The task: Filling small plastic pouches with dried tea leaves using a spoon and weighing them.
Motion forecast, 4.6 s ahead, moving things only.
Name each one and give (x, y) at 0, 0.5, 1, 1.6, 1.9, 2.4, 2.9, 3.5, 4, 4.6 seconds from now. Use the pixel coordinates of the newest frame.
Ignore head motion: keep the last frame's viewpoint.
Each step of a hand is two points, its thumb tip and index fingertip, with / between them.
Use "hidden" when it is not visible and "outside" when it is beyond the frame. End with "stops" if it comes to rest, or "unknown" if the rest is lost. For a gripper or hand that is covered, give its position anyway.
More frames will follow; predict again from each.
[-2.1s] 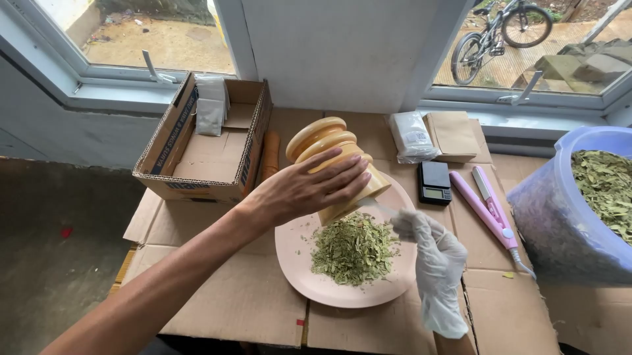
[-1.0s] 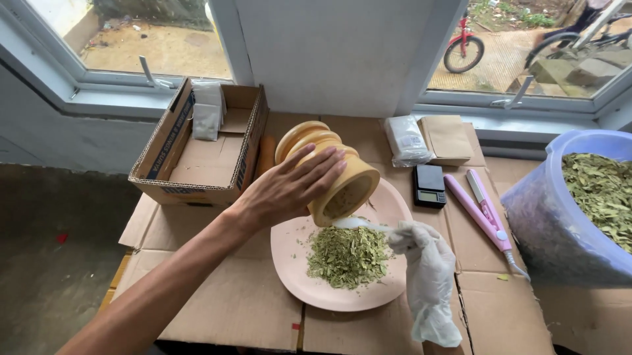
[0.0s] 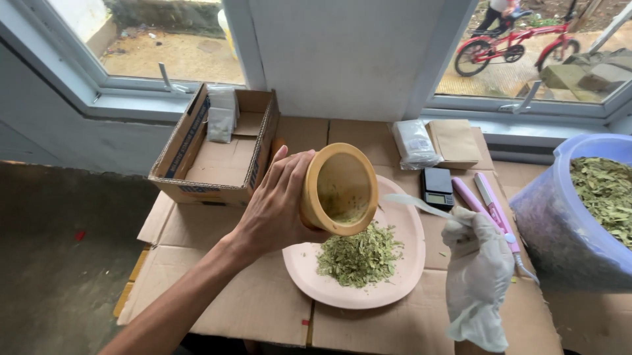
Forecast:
wooden mortar: (331, 189) (249, 219) (212, 230) stops
white plastic spoon: (423, 205) (386, 234) (386, 225) (396, 234) (384, 235) (392, 218) (376, 225) (389, 234) (378, 246) (393, 228)
left hand: (339, 234)/(313, 156) (269, 261)/(213, 204) (236, 260)/(175, 221) (231, 275)/(150, 219) (292, 288)/(280, 262) (307, 232)/(318, 219) (307, 224)/(316, 215) stops
right hand: (480, 216)/(462, 214) (427, 224)/(414, 229) (422, 219)/(412, 219) (434, 231)/(424, 229) (416, 234)/(408, 233) (418, 219)/(416, 216) (394, 229)/(392, 219) (426, 230)/(418, 230) (412, 244)/(405, 244) (405, 230)/(410, 220)

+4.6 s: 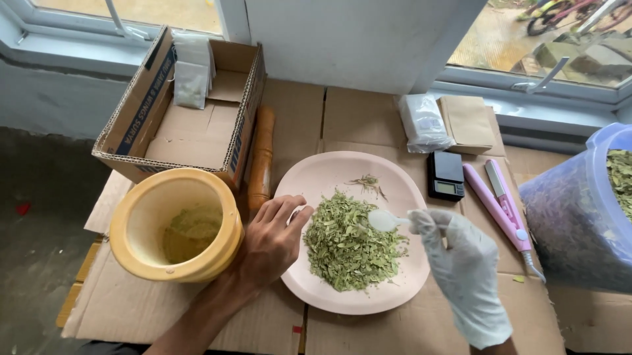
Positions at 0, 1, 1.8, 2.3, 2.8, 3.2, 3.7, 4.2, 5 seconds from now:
white plastic spoon: (400, 222) (388, 246) (390, 254) (422, 246) (373, 230) (376, 232) (385, 225) (372, 195) (367, 195)
right hand: (415, 226)/(419, 213) (426, 247)/(413, 243) (423, 245)/(412, 246) (464, 236)/(450, 239) (409, 234)/(395, 231) (403, 249)/(397, 237) (409, 228)/(405, 219) (401, 211)/(394, 200) (399, 175)/(390, 183)

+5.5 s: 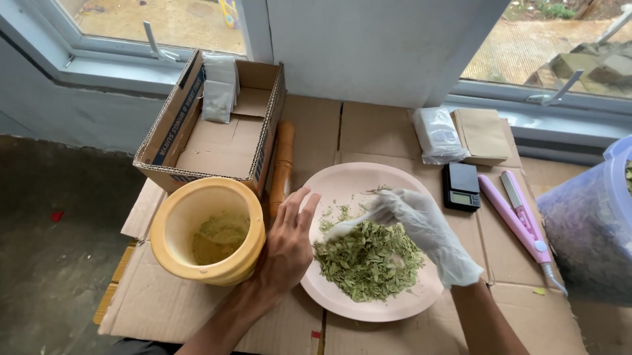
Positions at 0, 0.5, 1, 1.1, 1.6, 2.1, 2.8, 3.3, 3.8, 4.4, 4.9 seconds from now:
white plastic spoon: (355, 223) (401, 213) (427, 241) (417, 242) (433, 242) (431, 248) (422, 239) (447, 230) stops
plastic pack of empty white pouches: (438, 135) (438, 135) (438, 135) (438, 135) (438, 135) (438, 135) (438, 135) (435, 131) (423, 136) (431, 137) (433, 138)
left hand: (297, 220)/(319, 196) (302, 225)/(327, 205) (298, 232)/(325, 205) (302, 233)/(326, 206) (303, 233)/(328, 206) (327, 230)/(333, 207) (336, 230)/(342, 211) (436, 165)/(433, 114) (408, 162)/(409, 156) (421, 138)/(424, 137) (420, 140)/(426, 140)
right hand: (384, 192)/(372, 204) (437, 195)/(425, 204) (457, 234)/(441, 240) (456, 238)/(437, 238) (470, 244)/(453, 239) (470, 254)/(452, 247) (407, 244)/(407, 227) (450, 156)/(448, 130) (432, 167)/(441, 137) (438, 155)/(439, 140) (434, 161)/(434, 147)

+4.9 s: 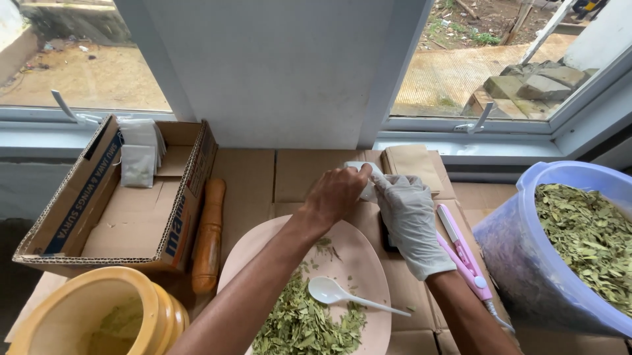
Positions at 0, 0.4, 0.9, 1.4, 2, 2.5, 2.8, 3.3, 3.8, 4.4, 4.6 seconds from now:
small white tea pouch: hidden hidden hidden hidden hidden (393, 219) (332, 247) (278, 264) (285, 269) (294, 282) (302, 284)
left hand: (354, 183)/(360, 182) (360, 187)/(363, 188) (366, 212)/(368, 180) (360, 200)/(366, 182) (363, 200)/(369, 183) (375, 268)/(376, 209) (318, 264)/(316, 271) (287, 279)/(291, 274) (296, 287)/(299, 289) (296, 291)/(295, 295) (293, 301)/(307, 296)
right hand: (373, 200)/(370, 187) (368, 190)/(366, 178) (367, 194)/(364, 184) (370, 198)/(367, 191) (372, 198)/(369, 189) (421, 208)/(417, 208) (362, 239)/(360, 225) (305, 292)/(293, 272) (300, 299)/(297, 286) (309, 287)/(307, 268) (312, 282)/(324, 284)

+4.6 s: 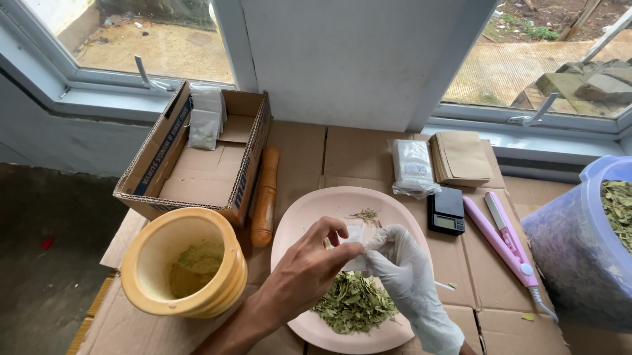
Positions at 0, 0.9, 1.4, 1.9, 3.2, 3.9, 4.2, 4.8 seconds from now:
small white tea pouch: (354, 245) (353, 246) (350, 242) (348, 259) (345, 265) (340, 262) (337, 262) (338, 250)
left hand: (349, 257)/(363, 253) (350, 250)/(354, 238) (348, 249)/(353, 235) (353, 259)/(358, 247) (362, 266)/(367, 252) (354, 260)/(356, 253) (348, 259)/(349, 251) (341, 253)/(343, 243)
right hand: (362, 245)/(372, 248) (373, 247)/(365, 247) (360, 271)/(357, 249) (351, 276)/(342, 260) (347, 280)/(345, 258) (348, 279)/(336, 261) (358, 277)/(347, 263) (434, 290)/(450, 271)

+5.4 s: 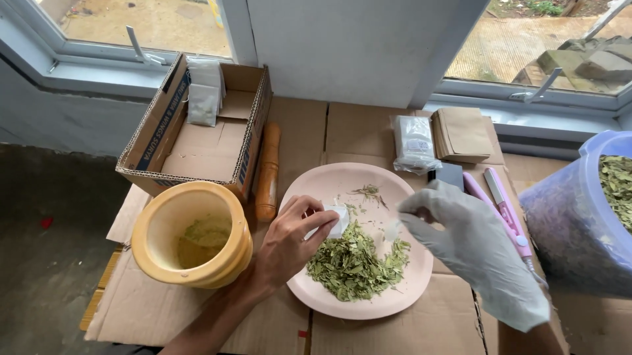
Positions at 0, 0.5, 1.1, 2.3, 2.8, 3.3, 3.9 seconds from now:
white plastic spoon: (400, 221) (398, 216) (379, 231) (379, 220) (375, 219) (389, 209) (383, 224)
left hand: (335, 226)/(336, 216) (328, 221)/(329, 215) (330, 225)/(329, 216) (335, 229)/(336, 220) (337, 233)/(341, 222) (324, 216)/(326, 217) (328, 223)/(328, 216)
right hand: (408, 224)/(404, 221) (419, 212)/(411, 209) (406, 214)/(391, 222) (392, 217)/(384, 216) (376, 220)/(376, 210) (415, 197)/(402, 205) (410, 207)/(396, 216)

